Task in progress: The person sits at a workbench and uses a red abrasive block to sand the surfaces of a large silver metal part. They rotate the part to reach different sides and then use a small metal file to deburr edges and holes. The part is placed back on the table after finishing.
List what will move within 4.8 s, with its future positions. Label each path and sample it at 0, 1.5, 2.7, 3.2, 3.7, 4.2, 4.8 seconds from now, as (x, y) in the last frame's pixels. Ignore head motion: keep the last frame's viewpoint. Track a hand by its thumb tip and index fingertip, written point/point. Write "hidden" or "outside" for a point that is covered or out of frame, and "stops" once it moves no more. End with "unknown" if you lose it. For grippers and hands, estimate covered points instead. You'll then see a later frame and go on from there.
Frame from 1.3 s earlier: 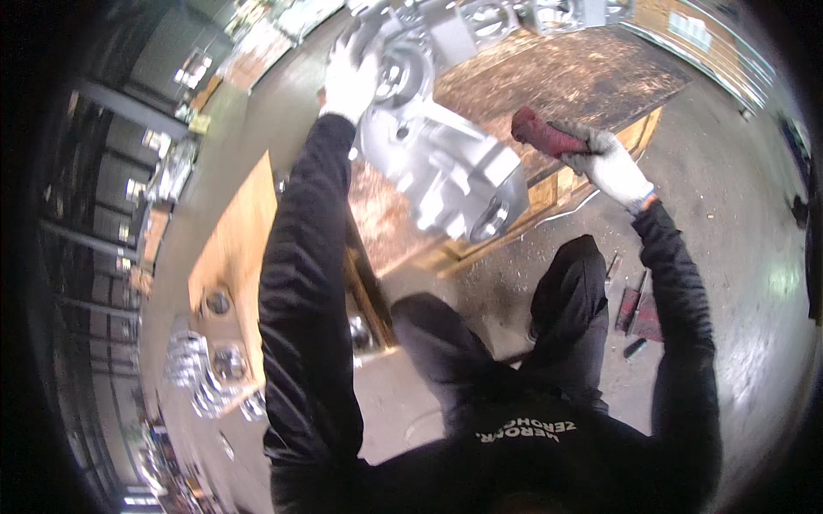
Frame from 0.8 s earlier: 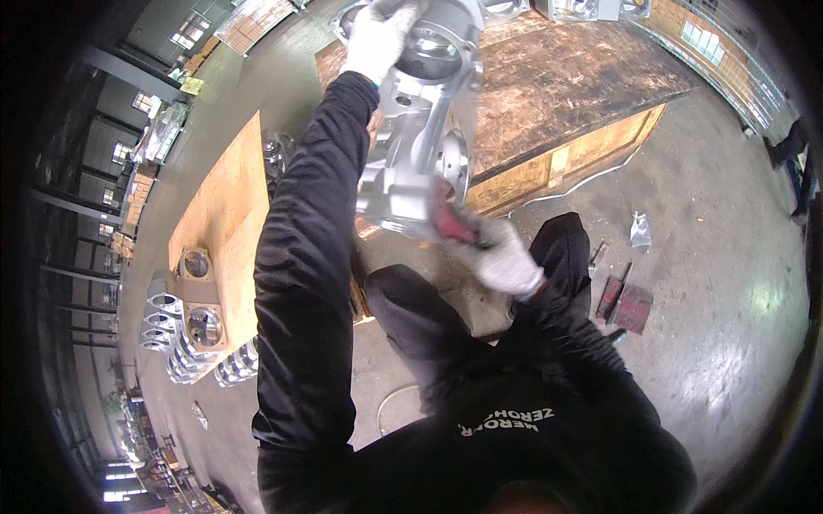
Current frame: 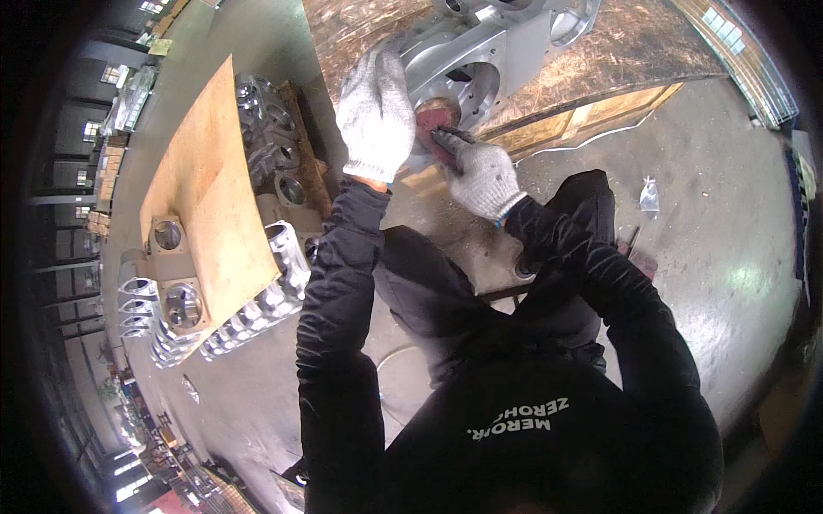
silver metal housing: (473, 58) (483, 52) (502, 30) (474, 33) (477, 25) (461, 29) (460, 32)
red abrasive block: (437, 132) (426, 130) (584, 94) (558, 58) (540, 48) (528, 54) (540, 60)
left hand: (393, 68)/(391, 53) (381, 67)/(378, 45) (445, 98)/(414, 50) outside outside outside outside
right hand: (442, 163)/(438, 140) (452, 148)/(438, 132) (577, 123)/(580, 93) (567, 99)/(559, 70) (535, 58)/(530, 41) (537, 55)/(527, 43) (545, 74)/(543, 53)

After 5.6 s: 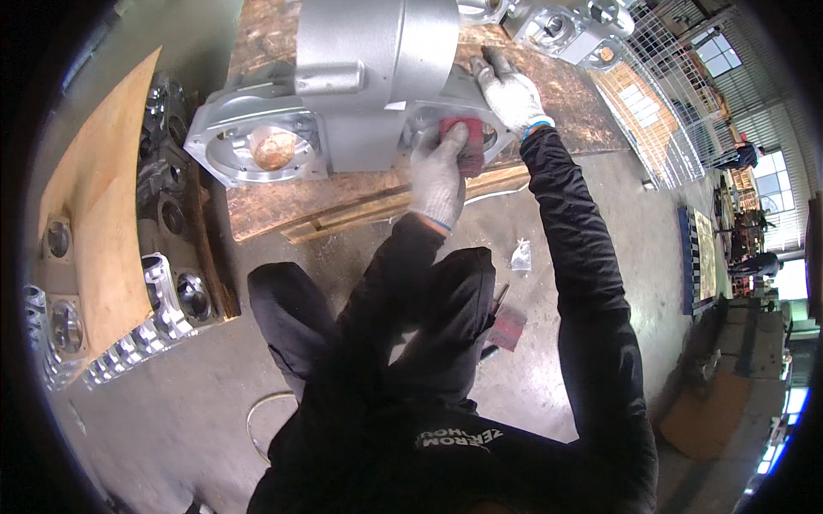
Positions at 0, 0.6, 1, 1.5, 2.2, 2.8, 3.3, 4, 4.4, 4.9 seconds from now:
silver metal housing: (360, 103) (366, 115) (353, 105) (401, 108) (407, 120) (348, 98) (331, 101) (337, 94) (339, 89) (334, 85)
red abrasive block: (465, 144) (478, 142) (414, 153) (419, 155) (518, 142) (447, 189) (409, 192) (390, 208) (397, 196) (404, 198)
left hand: (460, 124)/(463, 119) (463, 162)/(462, 159) (406, 142)/(409, 132) (406, 184)/(405, 167) (401, 97)/(362, 38) outside outside outside outside outside
right hand: (474, 63)/(490, 49) (478, 96)/(483, 78) (446, 75)/(459, 65) (495, 105)/(527, 85) (513, 158)/(515, 143) (434, 210)/(448, 181) (409, 229)/(402, 195) (381, 224)/(392, 187) (376, 224)/(404, 189) (406, 228)/(404, 189)

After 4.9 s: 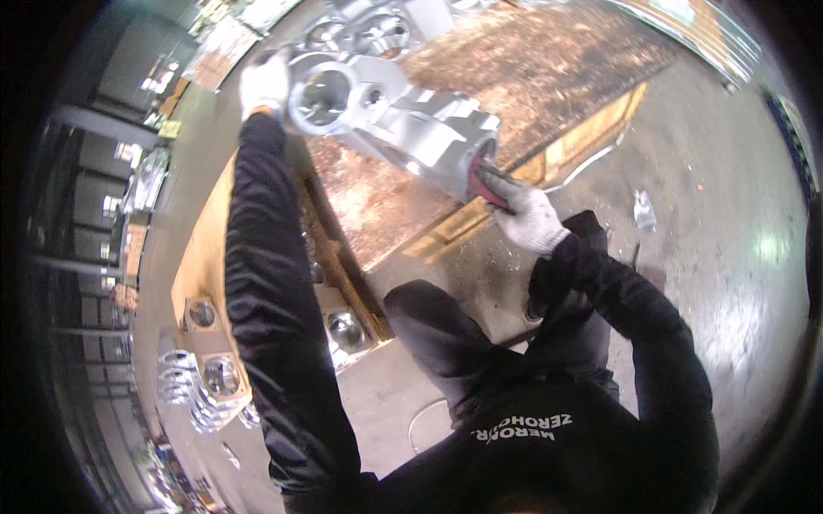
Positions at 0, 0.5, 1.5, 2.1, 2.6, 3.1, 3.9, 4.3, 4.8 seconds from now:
silver metal housing: (388, 116) (392, 133) (373, 134) (398, 120) (359, 164) (357, 165) (353, 165) (379, 149) (357, 161)
red abrasive block: (485, 181) (347, 84) (336, 92) (460, 87) (431, 164) (440, 153) (476, 157) (407, 46) (396, 49)
left hand: (286, 53)/(275, 58) (307, 40)/(293, 48) (299, 47)/(287, 53) (293, 50)/(289, 54) (271, 75)/(278, 70) (268, 76)/(275, 70) (263, 81)/(269, 74) (279, 75)/(286, 66) (267, 84)/(274, 77)
right hand: (497, 207)/(482, 174) (397, 111)/(359, 83) (350, 68)/(339, 71) (471, 89)/(471, 98) (456, 194)/(438, 159) (468, 172)/(450, 142) (499, 183)/(485, 145) (404, 57)/(405, 49) (409, 62)/(403, 50)

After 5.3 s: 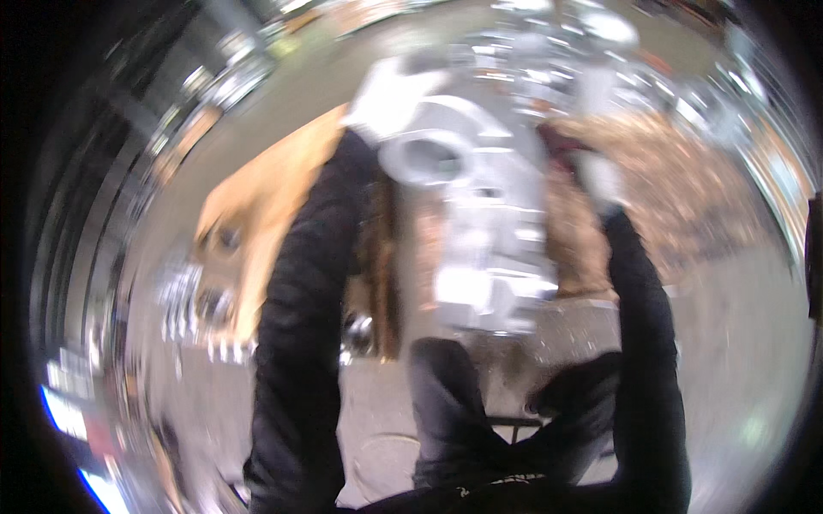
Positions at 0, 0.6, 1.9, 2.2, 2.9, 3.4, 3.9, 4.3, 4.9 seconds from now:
silver metal housing: (478, 206) (494, 214) (476, 117) (373, 163) (226, 248) (239, 254) (228, 277) stops
silver metal housing: (585, 84) (585, 84) (585, 84) (585, 84) (585, 84) (585, 84) (585, 84) (585, 84) (604, 87)
left hand: (446, 86)/(451, 77) (489, 73)/(474, 64) (523, 110)/(511, 132) (399, 97)/(411, 123) (237, 246)/(243, 252) (242, 276)/(248, 282) (287, 305)/(291, 306) (513, 150)/(483, 133) (572, 133)/(549, 121)
right hand: (566, 166)/(562, 162) (670, 344)/(672, 328) (536, 142)/(495, 158) (455, 145)/(454, 161) (224, 221)/(241, 227) (220, 235)/(237, 236) (472, 221)/(480, 227) (642, 74)/(666, 88) (671, 35)/(667, 33)

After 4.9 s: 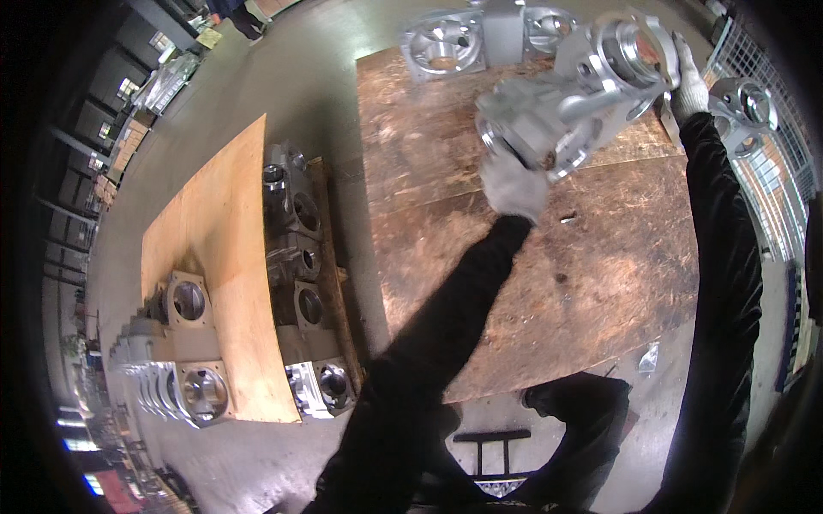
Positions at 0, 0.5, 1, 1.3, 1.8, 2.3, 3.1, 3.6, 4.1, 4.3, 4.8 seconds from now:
silver metal housing: (579, 96) (543, 253) (452, 190) (370, 148) (371, 194) (457, 220) (541, 308) (513, 327) (538, 320) (534, 334) (556, 365)
metal hand file: hidden hidden hidden (606, 391) (612, 395) (682, 356) (608, 284) (605, 300) (622, 261) (620, 287) (647, 304)
left hand: (534, 164)/(505, 147) (424, 300)/(411, 265) (358, 265)/(358, 234) (271, 273)/(273, 253) (300, 295)/(305, 279) (345, 309)/(339, 278) (470, 378)/(353, 267) (687, 256)/(606, 212) (674, 320)/(636, 275) (667, 348)/(632, 302) (695, 350)/(716, 266)
right hand: (683, 45)/(672, 36) (701, 227)/(681, 173) (646, 400)/(646, 400) (571, 438)/(574, 437) (590, 412)/(600, 413) (657, 388)/(675, 381) (581, 368)/(612, 324) (591, 376)/(621, 340) (614, 347)/(632, 309) (606, 374)/(632, 336) (620, 387)/(641, 355)

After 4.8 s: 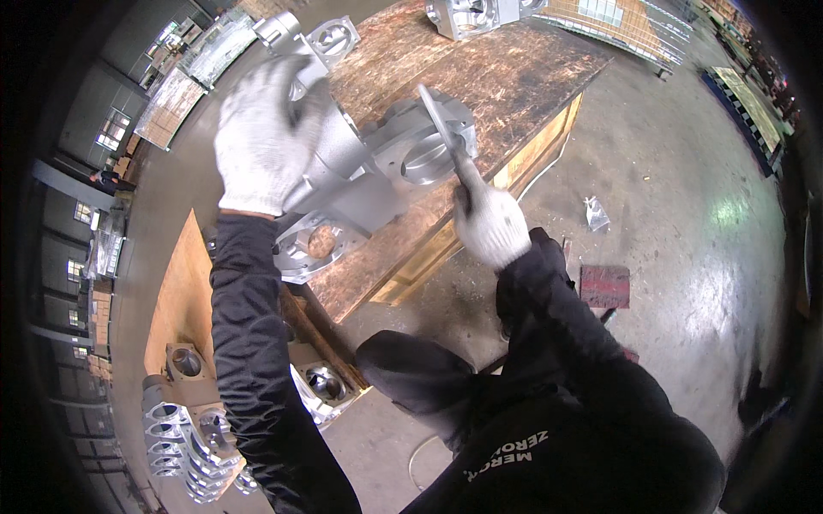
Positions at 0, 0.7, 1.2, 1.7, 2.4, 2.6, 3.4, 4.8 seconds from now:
silver metal housing: (360, 180) (345, 175) (366, 176) (362, 180) (362, 177) (368, 173) (348, 184) (375, 188)
metal hand file: (444, 131) (436, 117) (475, 139) (481, 128) (448, 108) (447, 105) (437, 107) (455, 110)
left hand: (326, 87)/(309, 66) (275, 100)/(262, 95) (287, 100)/(274, 96) (267, 99)/(257, 110) (276, 105)/(263, 119) (275, 101)/(261, 113) (243, 158)/(221, 140) (335, 174)/(320, 162)
right hand: (457, 186)/(453, 156) (456, 181)/(452, 162) (517, 196)/(508, 155) (541, 158)/(524, 142) (498, 125)/(479, 110) (496, 124)/(475, 108) (463, 126)/(450, 109) (478, 128)/(484, 133)

